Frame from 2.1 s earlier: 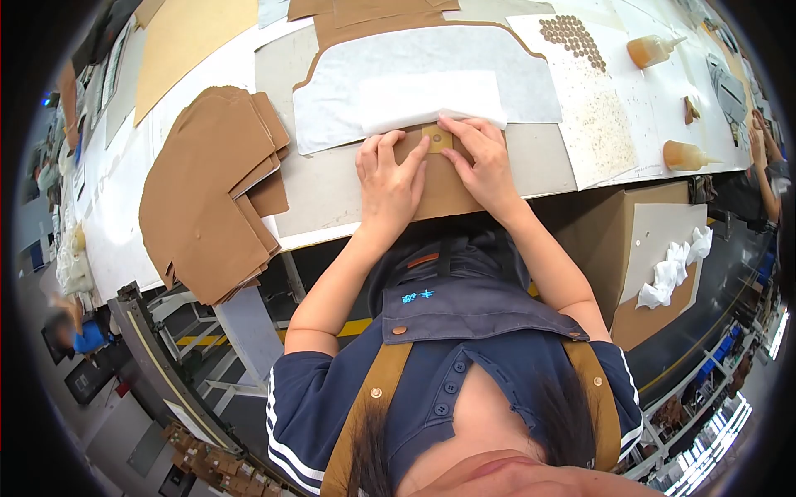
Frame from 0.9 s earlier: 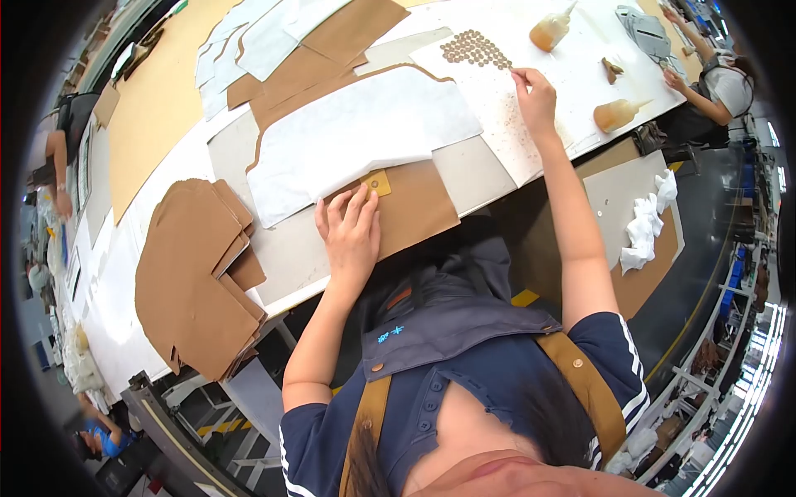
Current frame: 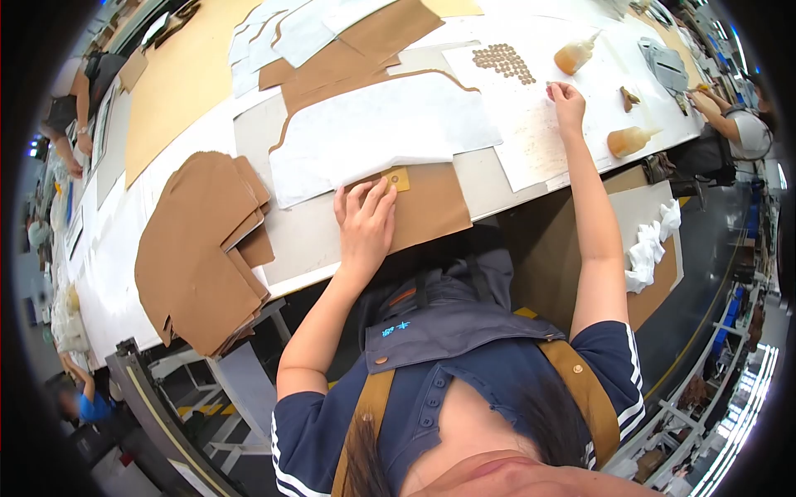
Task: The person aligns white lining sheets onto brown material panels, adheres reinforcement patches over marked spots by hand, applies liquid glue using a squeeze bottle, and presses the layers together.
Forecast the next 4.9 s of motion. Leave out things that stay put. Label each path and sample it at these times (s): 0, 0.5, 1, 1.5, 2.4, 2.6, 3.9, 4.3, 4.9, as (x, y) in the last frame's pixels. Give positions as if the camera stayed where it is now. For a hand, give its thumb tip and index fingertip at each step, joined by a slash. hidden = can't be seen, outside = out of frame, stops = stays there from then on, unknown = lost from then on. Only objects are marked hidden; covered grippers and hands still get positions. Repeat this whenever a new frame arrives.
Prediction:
small round reinforcement patch: (549, 84) (489, 120) (403, 179) (393, 178) hidden hidden (396, 179) stops
left hand: (389, 207)/(392, 189) (389, 208)/(391, 190) (390, 208)/(391, 190) (390, 207)/(391, 191) (389, 207)/(390, 191) (387, 207)/(386, 191) outside (534, 495)/(538, 483) outside
right hand: (551, 82)/(548, 84) (410, 177)/(413, 175) (409, 176)/(409, 171) (399, 172)/(399, 167) (411, 191)/(392, 181) (414, 191)/(394, 178) (487, 218)/(480, 204) (483, 218)/(475, 205) (480, 218)/(471, 206)

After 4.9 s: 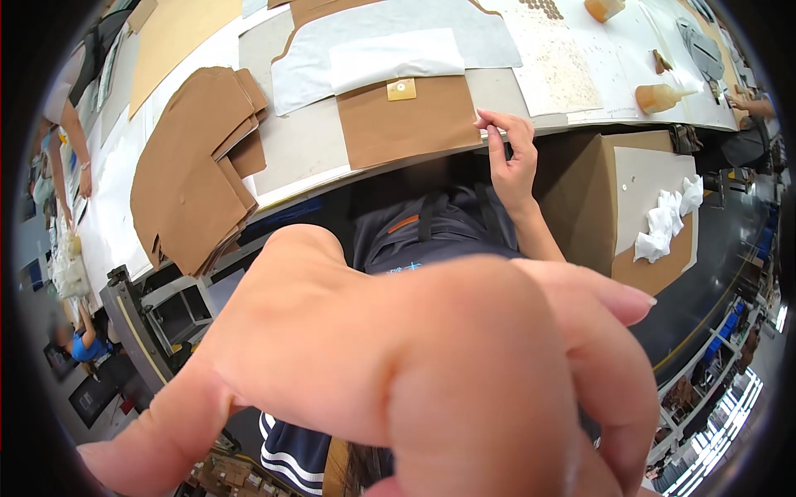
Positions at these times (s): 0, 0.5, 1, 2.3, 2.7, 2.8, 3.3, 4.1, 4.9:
left hand: outside/(501, 482) outside outside (363, 489)/(367, 485) outside outside outside (224, 485)/outside (208, 483)/outside
right hand: (490, 129)/(481, 113) (487, 130)/(477, 116) (481, 132)/(468, 120) (472, 135)/(459, 125) (471, 137)/(458, 126) (472, 136)/(458, 127) (471, 137)/(455, 127) (410, 98)/(410, 84) (409, 92)/(414, 85)

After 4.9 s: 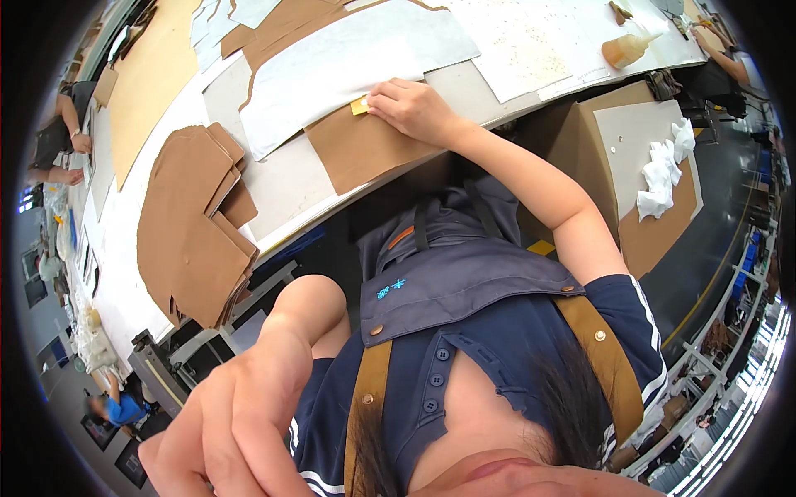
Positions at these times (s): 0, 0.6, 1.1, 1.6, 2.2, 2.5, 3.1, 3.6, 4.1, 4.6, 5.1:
small yellow square template: (361, 106) (360, 106) (574, 20) (572, 47) stops
glue squeeze bottle: (624, 50) (624, 50) (624, 50) (624, 50) (642, 48) (649, 49) (443, 7) (353, 49) (327, 67) (277, 96) (273, 93)
white lining sheet: (354, 58) (354, 58) (354, 58) (354, 58) (348, 65) (342, 53) (329, 57) (322, 59) (319, 60) (310, 63) (309, 63)
brown leather panel: (372, 142) (372, 142) (372, 142) (372, 142) (379, 139) (375, 127) (368, 120) stops
left hand: outside (393, 174)/(368, 131) (389, 160)/(365, 122) (361, 78)/(352, 59) (321, 34)/(312, 32) (309, 22)/(302, 19) (296, 91)/(285, 90) (299, 93)/(293, 100) (304, 88)/(292, 92) (295, 81)/(278, 71) (299, 87)/(279, 66)
right hand: (373, 110)/(376, 103) (373, 108)/(374, 100) (575, 29)/(572, 25) (625, 67)/(624, 69) (625, 52)/(641, 55) (652, 66)/(652, 59) (491, 27)/outside outside/(408, 4) (387, 35)/(387, 25) (345, 71)/(339, 32) (335, 64)/(332, 30)

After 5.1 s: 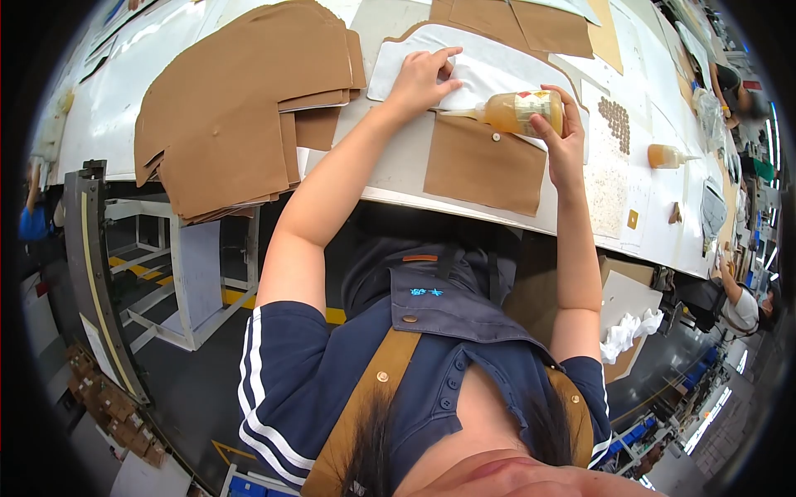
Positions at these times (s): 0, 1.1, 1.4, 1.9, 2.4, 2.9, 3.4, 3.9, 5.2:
glue squeeze bottle: (519, 112) (513, 110) (511, 122) (505, 172) (629, 174) (624, 170) (620, 189) (615, 236) (545, 269)
white lining sheet: (483, 75) (481, 72) (482, 74) (487, 84) (504, 91) (511, 89) (514, 91) (517, 93) (510, 98)
left hand: (458, 83)/(461, 52) (458, 83)/(462, 54) (458, 82)/(462, 54) (458, 83)/(472, 65) (465, 99)/(480, 88) stops
right hand: (529, 116)/(544, 87) (523, 114)/(536, 87) (521, 125)/(530, 95) (514, 176)/(520, 137) (648, 180)/(639, 155) (627, 166)/(632, 148) (620, 178)/(622, 158) (626, 234)/(621, 213) (510, 271)/(554, 268)

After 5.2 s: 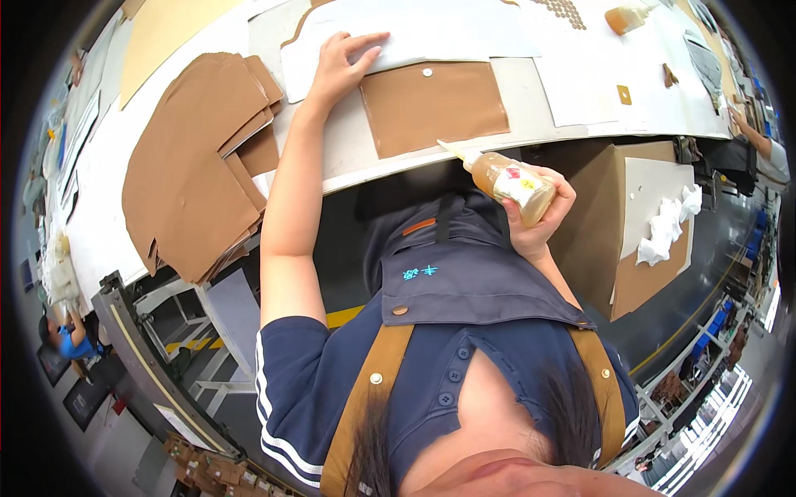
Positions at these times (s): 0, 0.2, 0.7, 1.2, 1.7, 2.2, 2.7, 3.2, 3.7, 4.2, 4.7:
glue squeeze bottle: (509, 183) (483, 186) (495, 139) (657, 114) (663, 107) stops
white lining sheet: (413, 30) (408, 31) (413, 27) (417, 20) (424, 19) (420, 23) (422, 21) (423, 21) (433, 29) (426, 55) (429, 56)
left hand: (375, 52)/(385, 34) (376, 54)/(386, 36) (376, 53)/(385, 36) (369, 43)/(368, 17) (374, 23)/outside (372, 28)/(380, 23) (353, 12)/(364, 18) (348, 10)/(355, 10) (360, 96)/(354, 91) (373, 158)/(377, 151) (385, 165)/(385, 150)
right hand: (497, 200)/(545, 177) (469, 205)/(520, 175) (536, 146)/(526, 117) (654, 106)/(648, 90) (647, 105)/(639, 87) (460, 11)/(457, 5) (481, 2)/(474, 3) (493, 3)/outside (522, 75)/(522, 70) (513, 131)/(510, 125) (516, 134)/(511, 124)

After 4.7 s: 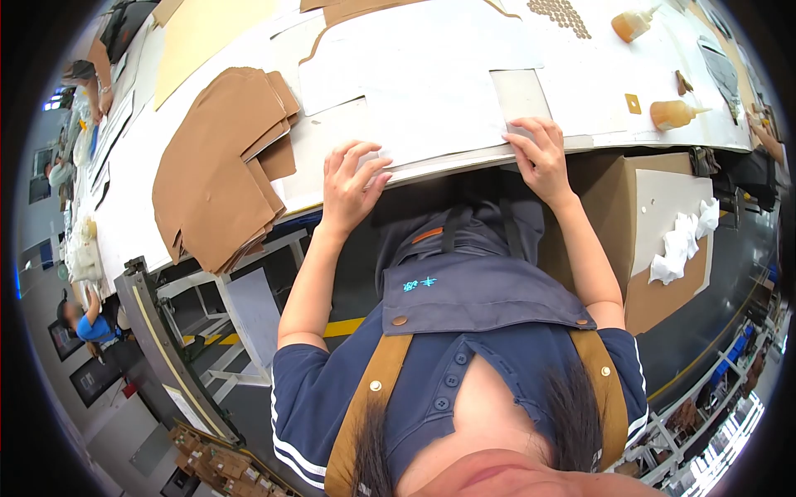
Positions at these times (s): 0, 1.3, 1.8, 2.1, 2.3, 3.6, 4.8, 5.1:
left hand: (388, 174)/(388, 160) (501, 141)/(488, 93) (432, 131)/(388, 91) (508, 222)/(509, 165) (486, 194)/(486, 150) (423, 150)/(429, 142) (406, 136)/(407, 112) (403, 137)/(410, 112)
right hand: (516, 145)/(510, 135) (563, 145)/(551, 137) (537, 137)/(528, 131) (516, 109)/(514, 96) (493, 100)/(498, 74) (442, 111)/(434, 104) (433, 123)/(426, 115) (431, 123)/(424, 117)

